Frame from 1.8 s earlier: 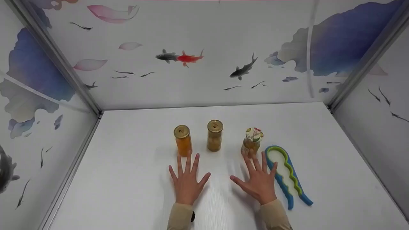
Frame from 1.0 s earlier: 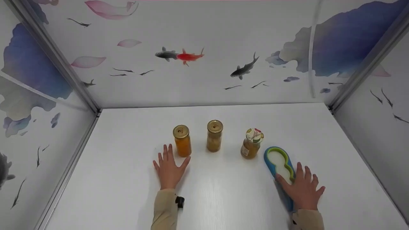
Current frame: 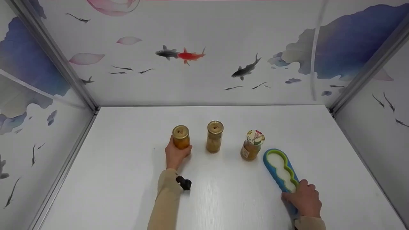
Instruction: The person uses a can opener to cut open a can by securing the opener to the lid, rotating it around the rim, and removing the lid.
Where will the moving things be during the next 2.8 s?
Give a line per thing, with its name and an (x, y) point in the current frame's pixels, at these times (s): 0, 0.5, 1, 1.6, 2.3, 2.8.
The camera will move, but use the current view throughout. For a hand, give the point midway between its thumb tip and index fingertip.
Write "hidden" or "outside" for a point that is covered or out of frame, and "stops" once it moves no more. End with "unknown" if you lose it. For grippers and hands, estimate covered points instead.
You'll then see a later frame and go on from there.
blue and green jar opener: (285, 176) (288, 170) (290, 162) (299, 154) (282, 146) (251, 150)
glass jar of orange liquid: (182, 142) (183, 144) (184, 149) (189, 154) (200, 162) (208, 166)
gold metal jar lid: (180, 132) (182, 134) (183, 138) (189, 144) (200, 152) (209, 156)
left hand: (189, 141) (190, 142) (192, 147) (197, 155) (209, 161) (216, 165)
right hand: (294, 191) (299, 180) (301, 173) (309, 167) (297, 158) (269, 160)

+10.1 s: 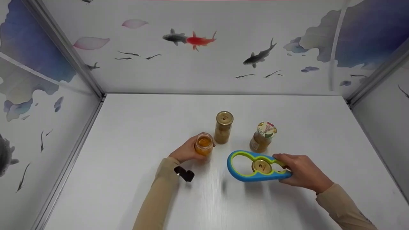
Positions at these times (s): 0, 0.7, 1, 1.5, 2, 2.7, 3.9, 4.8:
blue and green jar opener: (260, 166) (261, 167) (260, 170) (259, 171) (262, 172) (262, 174) (259, 175) (250, 171)
glass jar of orange liquid: (204, 146) (197, 135) (195, 131) (192, 127) stops
gold metal jar lid: (261, 167) (262, 168) (261, 170) (260, 171) (263, 172) (263, 174) (260, 175) (251, 171)
left hand: (214, 150) (205, 137) (204, 133) (200, 128) (198, 126) (190, 135) (203, 153) (220, 160)
right hand: (276, 169) (277, 171) (276, 172) (276, 173) (278, 176) (279, 178) (275, 177) (267, 173)

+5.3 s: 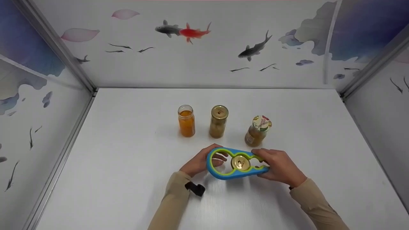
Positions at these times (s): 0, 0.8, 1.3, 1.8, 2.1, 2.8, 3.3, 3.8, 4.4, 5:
blue and green jar opener: (239, 164) (234, 165) (231, 165) (230, 165) (230, 164) (243, 158) (255, 154) (259, 153) stops
gold metal jar lid: (240, 164) (236, 164) (233, 164) (233, 164) (232, 164) (227, 160) (219, 159) (212, 154) (198, 147) (187, 145)
left hand: (228, 157) (235, 164) (232, 160) (232, 158) (232, 158) (230, 163) (223, 159) (217, 155) (205, 148) (194, 147)
right hand: (255, 164) (249, 165) (247, 165) (246, 165) (245, 164) (258, 161) (269, 160) (274, 159) stops

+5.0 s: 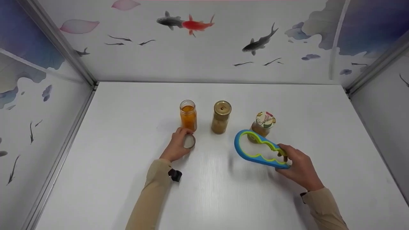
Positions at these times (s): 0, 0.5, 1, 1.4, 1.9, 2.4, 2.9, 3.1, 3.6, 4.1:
left hand: (195, 143) (194, 143) (195, 142) (197, 140) (206, 139) (212, 132) (220, 125) (223, 122) (227, 119) (229, 120)

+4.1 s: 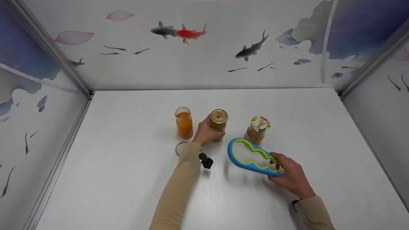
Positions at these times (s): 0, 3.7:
blue and green jar opener: (256, 158) (232, 147)
gold metal jar lid: (219, 116) (235, 148)
right hand: (270, 165) (252, 152)

